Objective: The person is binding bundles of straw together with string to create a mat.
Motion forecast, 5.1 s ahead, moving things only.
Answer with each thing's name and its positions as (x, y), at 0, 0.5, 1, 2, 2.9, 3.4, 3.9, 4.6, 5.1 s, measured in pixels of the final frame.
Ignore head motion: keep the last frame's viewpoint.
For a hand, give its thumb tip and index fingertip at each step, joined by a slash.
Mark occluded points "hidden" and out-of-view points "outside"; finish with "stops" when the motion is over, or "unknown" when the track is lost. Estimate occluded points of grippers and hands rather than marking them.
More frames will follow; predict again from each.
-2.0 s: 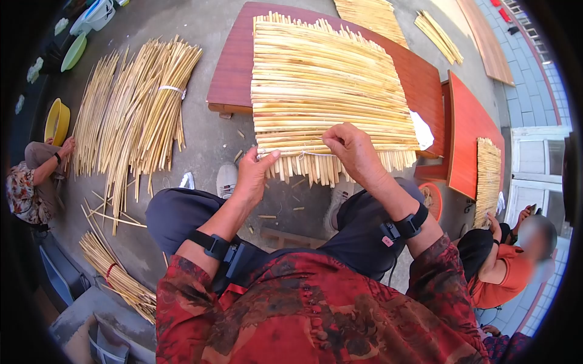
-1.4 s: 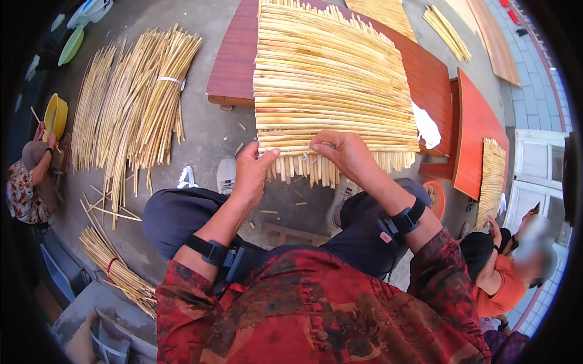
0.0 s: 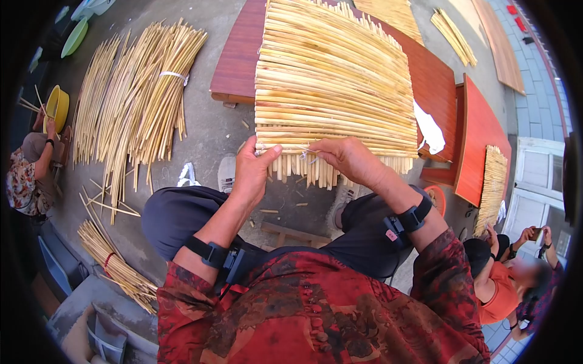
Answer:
large stitched straw mat: (332, 89) (331, 89) (328, 88) (323, 87) (319, 90) (316, 90) (314, 89) (317, 83) (318, 86)
thin white string with needle: (305, 155) (304, 154) (304, 154) (300, 163) (295, 164) (290, 163) stops
right hand: (318, 154)/(313, 149) (319, 157)/(308, 149) (320, 157)/(307, 149) (338, 159)/(331, 154) (331, 162)/(326, 154) (328, 161)/(322, 154) (321, 158)/(315, 152) stops

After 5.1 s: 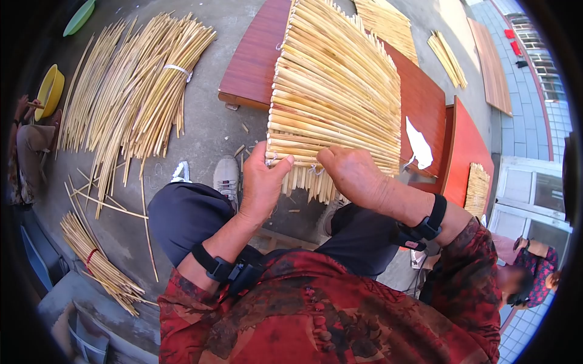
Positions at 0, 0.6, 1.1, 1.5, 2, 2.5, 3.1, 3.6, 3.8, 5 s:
large stitched straw mat: (337, 101) (336, 100) (336, 97) (338, 93) (337, 95) (337, 95) (339, 93) (340, 100) (348, 100) (363, 78)
thin white string with needle: (314, 168) (312, 171) hidden hidden hidden hidden hidden (379, 198) (379, 198) hidden
left hand: (292, 157)/(288, 143) (290, 159)/(286, 144) (290, 157)/(285, 142) (292, 158)/(286, 145) (291, 159)/(286, 145) (291, 159)/(286, 149) (293, 161)/(288, 151) (306, 151)/(303, 136) (318, 161)/(313, 147) (391, 242)/(391, 181)
right hand: (333, 170)/(330, 163) (333, 172)/(328, 163) (323, 167)/(320, 159) (327, 168)/(324, 158) (325, 169)/(321, 160) (320, 169)/(316, 159) (308, 175)/(310, 165) (358, 204)/(375, 169) (368, 209)/(393, 178) unknown

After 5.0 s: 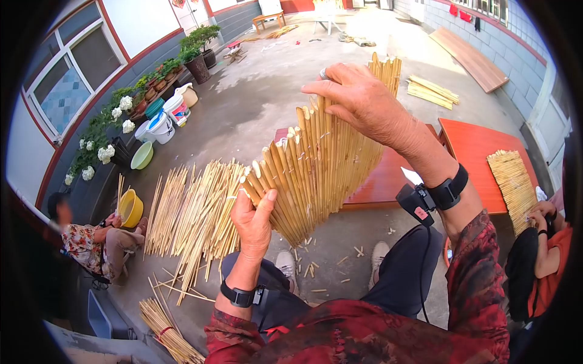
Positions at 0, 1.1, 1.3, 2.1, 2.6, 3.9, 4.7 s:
large stitched straw mat: (319, 162) (331, 191) (345, 202) (329, 195) (342, 190) stops
red-handled pliers: hidden hidden hidden (410, 275) hidden (298, 197) (298, 197)
left hand: (273, 194)/(265, 180) (268, 201)/(270, 199) (268, 208)/(274, 208) (271, 207)/(271, 215) (308, 222)/(308, 225) (299, 197)/(304, 193) (298, 201)/(305, 202)
right hand: (332, 106)/(315, 88) (415, 245)/(414, 243) (415, 264)/(414, 263) (412, 285)/(415, 284) (416, 281)/(415, 281) (311, 196)/(309, 190) (305, 199)/(304, 191)

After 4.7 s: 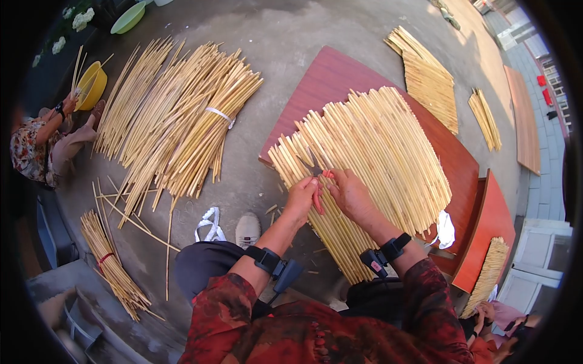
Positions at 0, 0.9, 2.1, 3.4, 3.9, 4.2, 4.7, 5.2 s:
red-handled pliers: (318, 175) (320, 165) (321, 154) (318, 155) (295, 136) (328, 135) (462, 247) hidden
left hand: (316, 179)/(323, 183) (320, 172)/(326, 180) (293, 171)/(290, 170) (303, 170)/(283, 171) (302, 170)/(284, 169) (293, 171)/(276, 169) (273, 168)/(268, 151) (275, 169)/(272, 159)
right hand: (329, 188)/(333, 173) (329, 180)/(332, 160) (329, 154)/(334, 147) (327, 156)/(333, 151) (312, 141)/(311, 128) (357, 141)/(357, 126) (455, 267)/(458, 261) (374, 292)/(377, 288)

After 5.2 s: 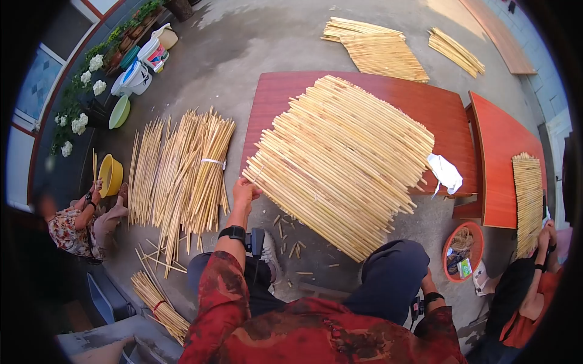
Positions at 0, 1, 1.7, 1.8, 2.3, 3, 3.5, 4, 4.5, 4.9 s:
left hand: (256, 184)/(253, 177) (256, 188)/(256, 189) (252, 184)/(254, 186) (253, 185)/(255, 189) (255, 184)/(259, 186) (263, 178)/(264, 179) (263, 181)/(263, 180) (262, 185)/(261, 184) (258, 181)/(257, 182) (258, 180)/(257, 180)
right hand: (412, 268)/(415, 264) (447, 209)/(446, 191) (279, 209)/(273, 187) (280, 208)/(273, 186) (261, 191)/(263, 192) (267, 185)/(265, 182) (269, 173)/(269, 175) (268, 170)/(266, 166) (269, 171)/(268, 170) (267, 172)/(265, 171)

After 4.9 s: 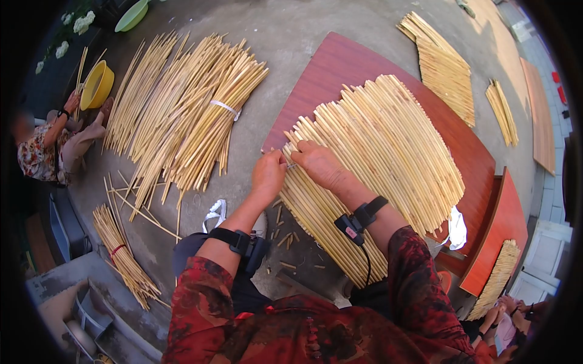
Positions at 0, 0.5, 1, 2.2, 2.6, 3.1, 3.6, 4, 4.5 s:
thin white string with needle: (290, 166) (289, 164) (289, 164) (288, 165) (285, 164) (286, 167) (291, 168) (294, 170) (300, 172)
left hand: (284, 164)/(282, 163) (282, 164)/(282, 163) (282, 164)/(283, 162) (282, 165)/(281, 164) (285, 164)/(283, 162) (283, 162)/(282, 161) (282, 164)/(280, 160) (282, 163)/(280, 159) (284, 181)/(290, 164)
right hand: (302, 162)/(300, 160) (301, 159)/(299, 157) (303, 160)/(301, 159) (300, 164)/(299, 162) (299, 174)/(296, 169) (298, 181)/(298, 178) (309, 196)/(307, 192) (314, 185)/(308, 181) (313, 179)/(309, 174)

